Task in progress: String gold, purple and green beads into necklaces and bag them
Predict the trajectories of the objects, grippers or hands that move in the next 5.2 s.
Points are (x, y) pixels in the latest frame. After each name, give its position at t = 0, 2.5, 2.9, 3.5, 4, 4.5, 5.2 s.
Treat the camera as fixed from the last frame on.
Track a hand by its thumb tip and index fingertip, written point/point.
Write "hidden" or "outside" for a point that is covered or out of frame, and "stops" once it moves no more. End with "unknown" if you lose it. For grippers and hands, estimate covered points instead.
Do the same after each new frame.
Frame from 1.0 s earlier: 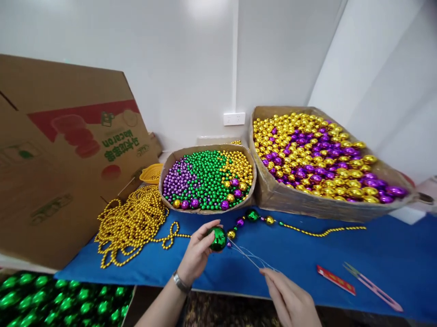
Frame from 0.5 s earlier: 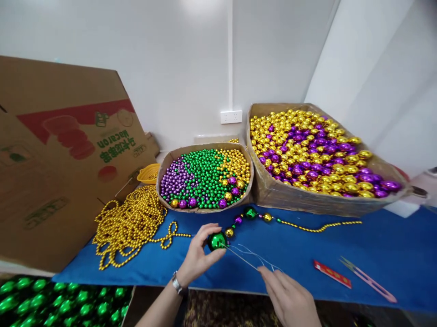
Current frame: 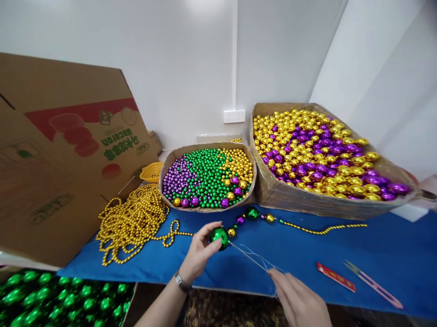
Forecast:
large green bead: (219, 238) hidden (267, 238) (261, 245) (260, 247) (277, 251) (277, 251)
long beading needle: (249, 257) hidden (259, 231) (259, 244) (259, 227) (271, 217) (243, 236)
small gold bead: hidden (240, 186) (245, 213) (250, 230) hidden hidden hidden
left hand: (220, 240)/(220, 224) (240, 183)/(242, 183) (243, 210)/(248, 208) (251, 228)/(252, 223) (254, 224)/(253, 226) (232, 205)/(230, 198) (222, 199)/(228, 201)

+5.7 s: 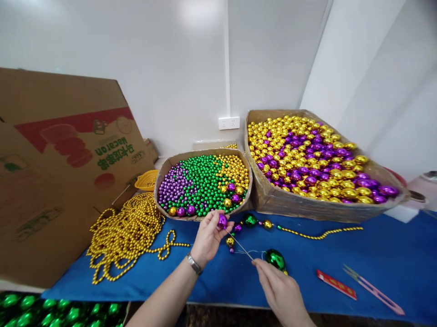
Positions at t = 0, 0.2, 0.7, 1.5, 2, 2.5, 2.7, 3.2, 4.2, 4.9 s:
long beading needle: (242, 247) (242, 247) (245, 252) (246, 252) (239, 237) (240, 235) (241, 236) (241, 237) (244, 230) (241, 236)
medium purple bead: (222, 222) (223, 223) (231, 232) (232, 237) (248, 249) (249, 247) (249, 248) (250, 249) (253, 246) (250, 248)
small green bead: hidden hidden hidden hidden hidden (227, 218) (228, 220) (229, 219) (247, 235) (243, 238)
medium gold bead: (228, 203) (228, 203) (228, 203) (228, 203) (228, 203) (228, 203) (228, 203) (228, 203) (227, 200) (228, 216)
left hand: (218, 211)/(223, 212) (221, 215)/(226, 214) (230, 228)/(232, 223) (238, 242)/(237, 230) (214, 203)/(216, 201) (226, 215)/(229, 214) (227, 218)/(230, 216) (227, 217)/(231, 217) (231, 204)/(232, 195) (229, 216)/(228, 210)
right hand: (261, 269)/(251, 260) (261, 268)/(250, 260) (260, 268)/(250, 261) (259, 267)/(250, 261) (262, 265)/(253, 256) stops

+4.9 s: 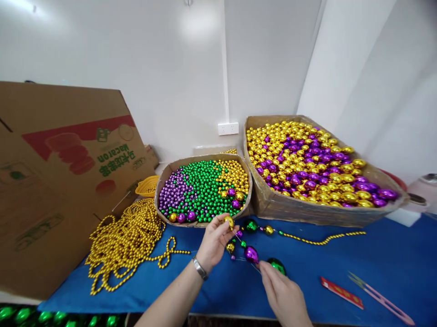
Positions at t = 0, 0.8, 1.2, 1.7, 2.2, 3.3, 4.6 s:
large green bead: (276, 267) (276, 267) (276, 267) (276, 267) (276, 267) (276, 267) (243, 266)
long beading needle: (242, 243) (246, 247) (249, 251) (255, 248) (249, 248) (244, 254) (360, 236)
medium purple bead: (251, 254) (253, 255) (254, 259) (262, 259) (256, 261) (251, 263) hidden
small green bead: (244, 244) (245, 245) (247, 248) (256, 249) (249, 250) (244, 253) hidden
medium gold bead: (229, 222) (233, 232) (238, 236) (249, 237) (241, 238) (235, 243) (278, 279)
small purple bead: hidden hidden hidden hidden hidden (229, 237) (282, 275)
left hand: (229, 222)/(228, 216) (237, 235)/(232, 224) (244, 243)/(238, 228) (198, 194)/(199, 190) (200, 193)/(199, 192) (231, 236)/(231, 232) (284, 289)/(283, 274)
right hand: (265, 271)/(257, 262) (266, 269)/(261, 265) (261, 265)/(259, 257) (268, 265)/(268, 256) (265, 265)/(264, 257) (259, 271)/(259, 263) (371, 232)/(355, 229)

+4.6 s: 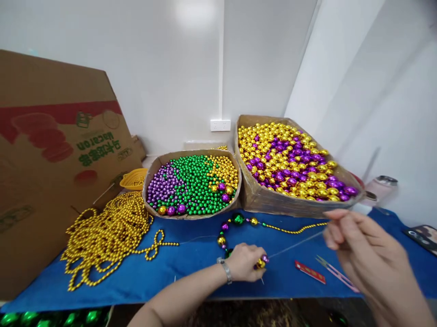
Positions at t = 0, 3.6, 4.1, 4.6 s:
large green bead: (229, 254) (196, 230) stops
partly strung bead necklace: (248, 220) (250, 229) stops
medium gold bead: (260, 263) (212, 257) stops
small purple bead: (264, 259) (220, 261) stops
left hand: (265, 271)/(265, 259) (185, 243)/(190, 233) stops

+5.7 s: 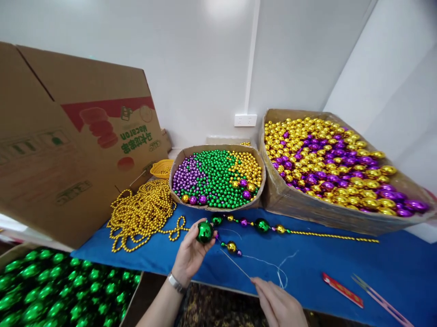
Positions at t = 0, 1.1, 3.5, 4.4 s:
large green bead: (204, 232) (230, 246) (273, 243) (265, 243)
long beading needle: (236, 264) (243, 264) (263, 229) (261, 234)
small gold bead: hidden hidden (251, 177) (258, 220)
left hand: (200, 227)/(204, 221) (230, 245)/(226, 232) (253, 177)/(256, 178) (258, 218)/(255, 211)
right hand: (263, 291)/(251, 279) (259, 287)/(247, 275) (286, 262)/(276, 255) (278, 263)/(269, 255)

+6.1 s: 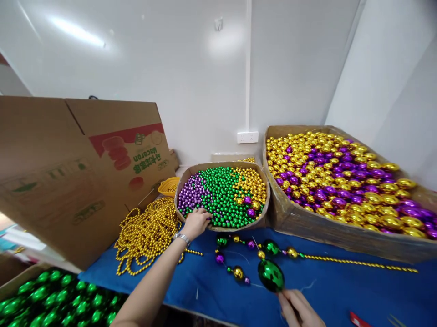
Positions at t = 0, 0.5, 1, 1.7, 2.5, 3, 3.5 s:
long beading needle: hidden hidden hidden (256, 252) (245, 251) stops
small gold bead: hidden hidden hidden (258, 255) (247, 256) stops
medium purple bead: (204, 218) (204, 218) (204, 218) (205, 216) (231, 226) (237, 232) (236, 233)
left hand: (209, 218)/(211, 217) (196, 208)/(198, 205) (201, 211)/(202, 208) (208, 215)/(208, 212) (227, 221)/(229, 221) (234, 228)/(236, 227) (233, 228)/(235, 229)

